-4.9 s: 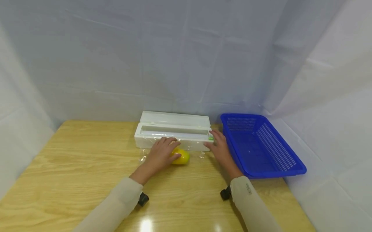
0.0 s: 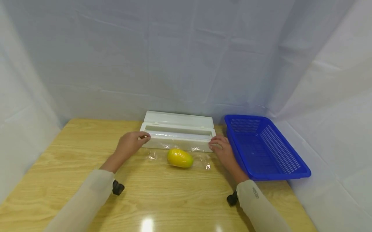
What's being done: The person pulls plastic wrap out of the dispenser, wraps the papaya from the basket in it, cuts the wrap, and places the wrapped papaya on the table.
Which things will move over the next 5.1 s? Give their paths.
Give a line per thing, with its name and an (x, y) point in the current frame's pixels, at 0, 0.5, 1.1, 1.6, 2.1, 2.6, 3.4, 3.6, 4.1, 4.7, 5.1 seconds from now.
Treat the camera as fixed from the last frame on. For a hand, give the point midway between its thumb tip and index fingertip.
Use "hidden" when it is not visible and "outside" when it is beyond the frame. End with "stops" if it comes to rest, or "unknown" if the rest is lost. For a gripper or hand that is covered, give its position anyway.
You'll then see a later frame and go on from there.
yellow papaya: (180, 159) (180, 159) (180, 159) (180, 159) (180, 159) (180, 159) (180, 159) (180, 159) (178, 164) (177, 170) (176, 172)
clear plastic wrap sheet: (179, 151) (179, 154) (178, 158) (178, 160) (178, 161) (177, 161) (178, 161) (178, 162) (179, 164) (179, 171) (179, 174)
left hand: (147, 137) (146, 143) (144, 151) (147, 151) (149, 152) (146, 153) (147, 152) (148, 152) (150, 148) (169, 160) (172, 161)
right hand: (204, 144) (204, 148) (203, 156) (199, 156) (194, 159) (194, 160) (193, 154) (186, 150) (175, 153) (176, 158) (177, 161)

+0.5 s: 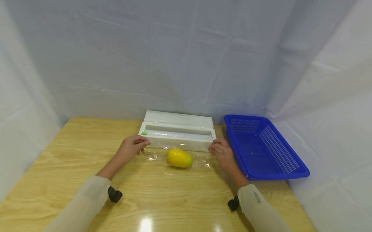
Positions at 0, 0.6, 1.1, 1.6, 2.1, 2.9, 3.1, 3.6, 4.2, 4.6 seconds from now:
yellow papaya: (180, 159) (180, 159) (180, 159) (180, 159) (180, 159) (180, 159) (180, 159) (178, 163) (177, 169) (177, 171)
clear plastic wrap sheet: (178, 153) (178, 157) (178, 159) (178, 160) (177, 161) (178, 160) (178, 161) (179, 164) (179, 171) (179, 174)
left hand: (146, 142) (144, 150) (147, 150) (149, 151) (146, 153) (147, 151) (147, 151) (150, 148) (169, 159) (172, 160)
right hand: (204, 148) (203, 156) (199, 155) (194, 159) (194, 159) (193, 154) (185, 150) (175, 153) (176, 158) (177, 161)

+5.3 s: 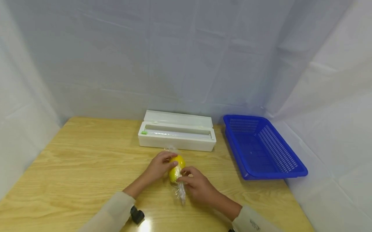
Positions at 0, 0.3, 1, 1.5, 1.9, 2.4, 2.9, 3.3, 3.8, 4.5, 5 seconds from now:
right hand: (177, 179) (173, 182) (174, 170) (175, 164) (175, 163) (176, 161) (177, 162) (176, 165) (176, 167) (176, 161) (176, 164)

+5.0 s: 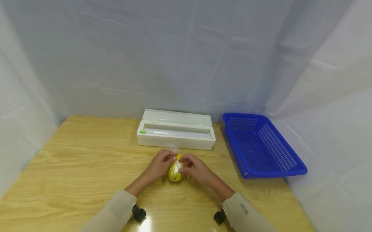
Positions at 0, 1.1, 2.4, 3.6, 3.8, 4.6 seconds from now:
clear plastic wrap sheet: (176, 167) (174, 169) (183, 176) (181, 169) (181, 169) (181, 164)
right hand: (175, 163) (177, 161) (179, 173) (178, 167) (177, 170) (178, 155)

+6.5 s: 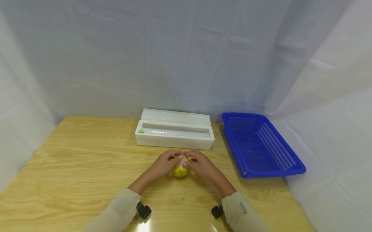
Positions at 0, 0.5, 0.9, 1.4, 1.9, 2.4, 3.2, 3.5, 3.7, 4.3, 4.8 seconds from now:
left hand: (179, 154) (179, 154) (179, 153) (178, 156) (179, 157) (173, 156) (167, 158) (168, 160) (168, 161) (170, 158) (171, 159)

